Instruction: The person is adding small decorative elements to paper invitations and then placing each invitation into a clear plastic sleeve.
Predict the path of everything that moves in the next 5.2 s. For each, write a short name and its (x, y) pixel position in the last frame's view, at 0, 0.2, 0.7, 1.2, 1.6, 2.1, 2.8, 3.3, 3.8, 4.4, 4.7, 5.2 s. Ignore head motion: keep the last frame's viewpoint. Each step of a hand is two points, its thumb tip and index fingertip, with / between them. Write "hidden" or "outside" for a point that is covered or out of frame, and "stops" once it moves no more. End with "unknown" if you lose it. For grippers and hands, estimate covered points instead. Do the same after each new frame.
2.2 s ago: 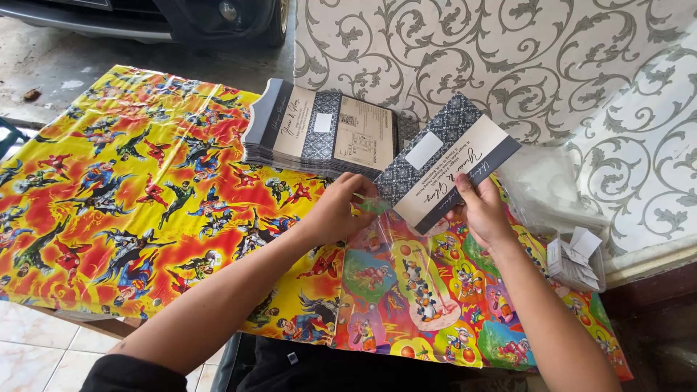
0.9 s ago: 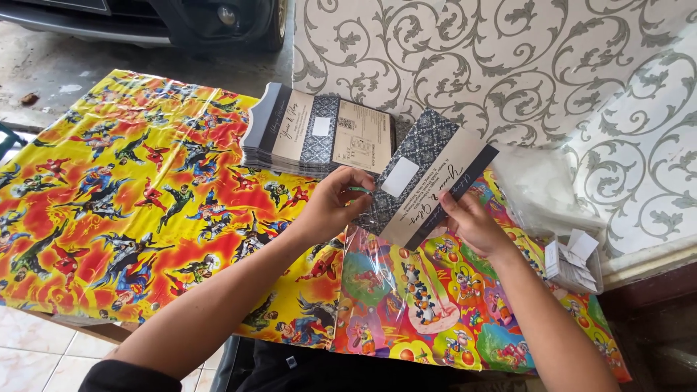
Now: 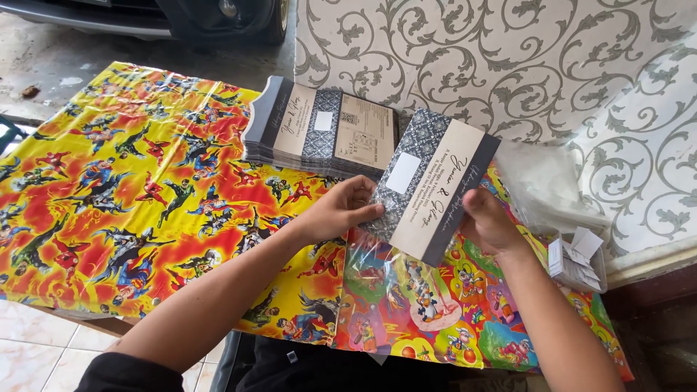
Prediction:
folded navy and beige invitation: (429, 186) (430, 188) (417, 203) (416, 209) (416, 218) (440, 182) (458, 162) (413, 209) (410, 219) (405, 226) (407, 231) (413, 242)
clear plastic sleeve: (389, 283) (391, 286) (391, 288) (412, 294) (416, 298) (416, 267) (407, 233) (400, 281) (394, 292) (399, 283) (407, 281) (416, 278)
left hand: (380, 208)/(378, 198) (385, 205)/(383, 199) (380, 200)/(378, 205) (384, 210)/(380, 197) (385, 198)/(385, 205) (390, 217)/(393, 210) (389, 227)/(399, 214) (386, 206)/(387, 210) (384, 205)/(381, 216) (386, 201)/(378, 206) (385, 212)/(376, 210) (374, 205)/(372, 178)
right hand: (472, 186)/(437, 182) (462, 188)/(453, 205) (439, 206)/(432, 217) (447, 187)/(437, 204) (446, 193)/(447, 215) (470, 167)/(455, 179) (489, 164)/(476, 168) (444, 190)/(437, 207) (435, 208)/(433, 222) (427, 224)/(424, 218) (428, 216)/(424, 212) (432, 207)/(425, 213)

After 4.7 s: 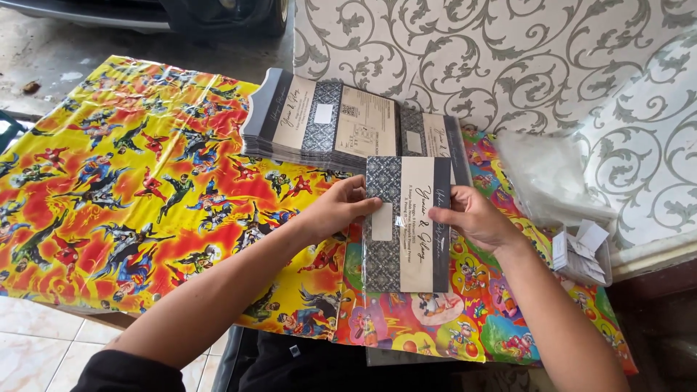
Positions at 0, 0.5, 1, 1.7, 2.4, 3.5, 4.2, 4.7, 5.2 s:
folded navy and beige invitation: (406, 224) (413, 235) (424, 252) (440, 265) (436, 272) (413, 285) (409, 281) (407, 274) (399, 270)
clear plastic sleeve: (406, 274) (416, 271) (429, 266) (440, 268) (436, 272) (413, 282) (409, 278) (407, 271) (400, 267)
left hand: (384, 205)/(375, 203) (373, 198)/(371, 171) (383, 210)/(384, 208) (383, 229)/(383, 214) (387, 213)/(393, 212) (378, 207)/(385, 196) (372, 203)/(376, 192) (385, 225)/(383, 210) (378, 221)/(372, 203)
right hand: (427, 209)/(424, 205) (431, 200)/(425, 206) (434, 186)/(425, 199) (432, 190)/(420, 198) (428, 191)/(414, 198) (422, 204)/(418, 186) (421, 207)/(424, 190) (427, 202)/(428, 189) (576, 212)/(579, 207)

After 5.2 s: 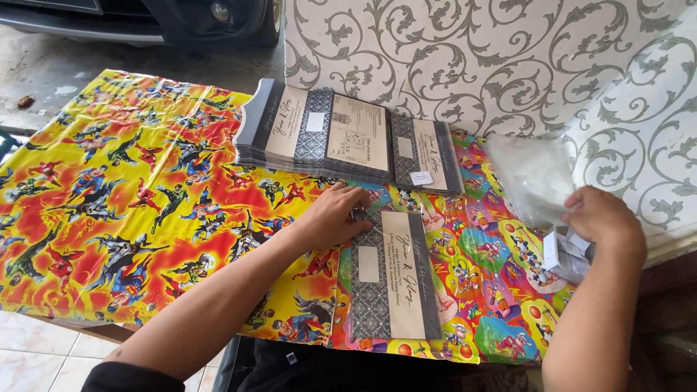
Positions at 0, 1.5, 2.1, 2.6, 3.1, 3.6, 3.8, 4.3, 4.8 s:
folded navy and beige invitation: (394, 274) (391, 276) (390, 276) (389, 287) (386, 288) (383, 277) (384, 268) (388, 260) (394, 259)
clear plastic sleeve: (394, 271) (390, 273) (390, 273) (389, 284) (386, 285) (383, 274) (384, 265) (388, 257) (394, 256)
small white paper tag: hidden (571, 237) (482, 176) (413, 209) (397, 219) (400, 230) (397, 222) (398, 218) (404, 225)
left hand: (372, 226)/(366, 209) (370, 220)/(367, 212) (368, 220)/(375, 215) (376, 227)/(383, 223) (374, 223)/(382, 221) (370, 216)/(374, 211) (364, 208)/(370, 205) (361, 196)/(371, 192) (360, 190)/(356, 169)
right hand: (566, 214)/(568, 209) (566, 250)/(574, 252) (471, 190)/(476, 159) (409, 204)/(402, 195) (396, 218)/(387, 205) (401, 208)/(396, 199) (410, 198)/(409, 186) (421, 196)/(420, 174) (426, 196)/(423, 176)

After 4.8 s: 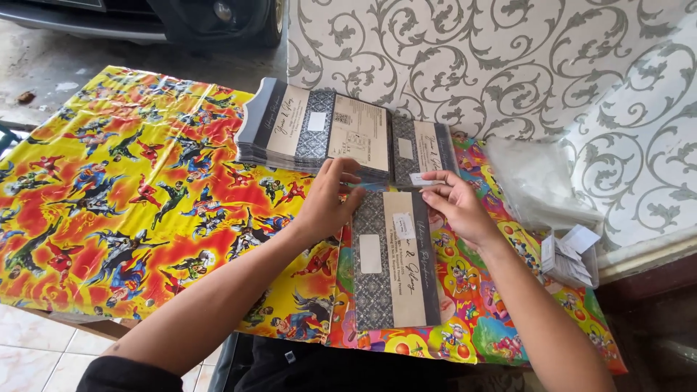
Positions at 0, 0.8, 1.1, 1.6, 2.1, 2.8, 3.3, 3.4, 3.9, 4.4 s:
folded navy and beige invitation: (394, 259) (408, 268) (413, 272) (413, 277) (413, 279) (413, 284) (413, 283) (413, 282) (412, 283) (407, 285)
clear plastic sleeve: (394, 256) (408, 265) (412, 269) (413, 275) (413, 278) (413, 283) (413, 282) (413, 281) (412, 282) (407, 284)
small white paper tag: (404, 225) (410, 234) (411, 238) (412, 242) (412, 244) (412, 250) stops
left hand: (360, 189)/(357, 168) (362, 208)/(365, 184) (366, 221)/(373, 204) (370, 226)/(372, 224) (369, 236)/(372, 231) (384, 238)/(381, 227) (383, 238)/(377, 232) (383, 238)/(377, 230) (388, 244)/(382, 231) (378, 237)/(364, 231)
right hand: (426, 196)/(424, 177) (423, 211)/(418, 205) (422, 206)/(417, 199) (424, 218)/(418, 216) (431, 226)/(423, 222) (394, 236)/(393, 223) (438, 229)/(435, 222) (438, 228)/(436, 219) (407, 228)/(414, 223) (428, 212)/(430, 205)

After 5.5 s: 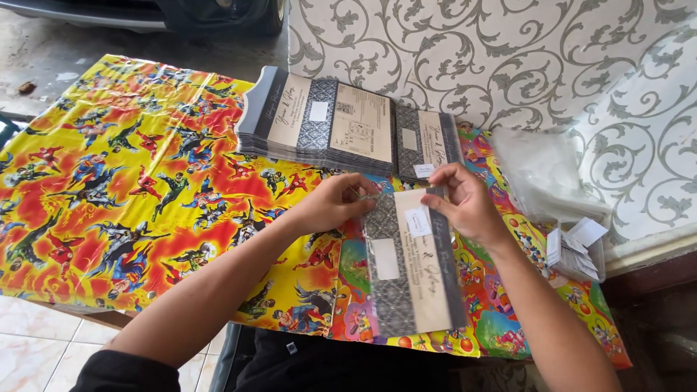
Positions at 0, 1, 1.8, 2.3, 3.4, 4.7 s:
folded navy and beige invitation: (414, 261) (428, 263) (446, 150) (435, 148) (427, 144) (427, 145)
clear plastic sleeve: (414, 261) (428, 263) (446, 150) (435, 148) (427, 144) (427, 145)
small white paper tag: (418, 222) (423, 252) (420, 168) (413, 162) (407, 156) (406, 155)
navy and beige invitation with scalloped flap: (317, 115) (317, 115) (317, 115) (317, 115) (315, 118) (405, 237)
left hand: (370, 206)/(374, 196) (386, 222)/(386, 218) (344, 156)/(341, 148) (346, 161)/(344, 152) (316, 152)/(333, 133) (366, 225)/(372, 209)
right hand: (421, 204)/(431, 186) (439, 185)/(447, 170) (466, 165)/(481, 154) (440, 183)/(464, 153) (435, 174)/(454, 153) (410, 200)/(408, 199)

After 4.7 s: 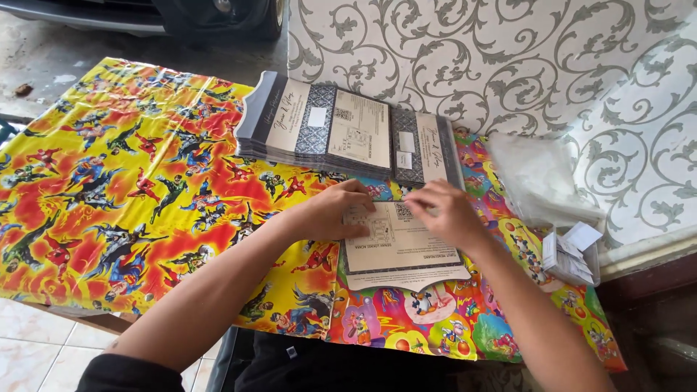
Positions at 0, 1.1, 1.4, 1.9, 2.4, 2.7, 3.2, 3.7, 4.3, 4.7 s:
navy and beige invitation with scalloped flap: (403, 242) (412, 255) (419, 255) (419, 251) (418, 252) (405, 269) (434, 261) (410, 240) stops
left hand: (365, 229)/(371, 213) (385, 247)/(389, 228) (384, 246)/(387, 226) (383, 240)/(384, 224) (383, 241)/(386, 223) (374, 233)/(393, 230) (392, 272)/(392, 230) (392, 281)/(398, 237) (386, 288)/(397, 240) (386, 285)/(395, 240)
right hand: (408, 205)/(406, 203) (388, 220)/(385, 217) (408, 217)/(405, 213) (439, 206)/(432, 201) (475, 213)/(456, 212) (416, 233)/(399, 216) (448, 253)/(458, 243) (420, 251)/(438, 271) (452, 276)/(471, 279) (465, 252)/(493, 258)

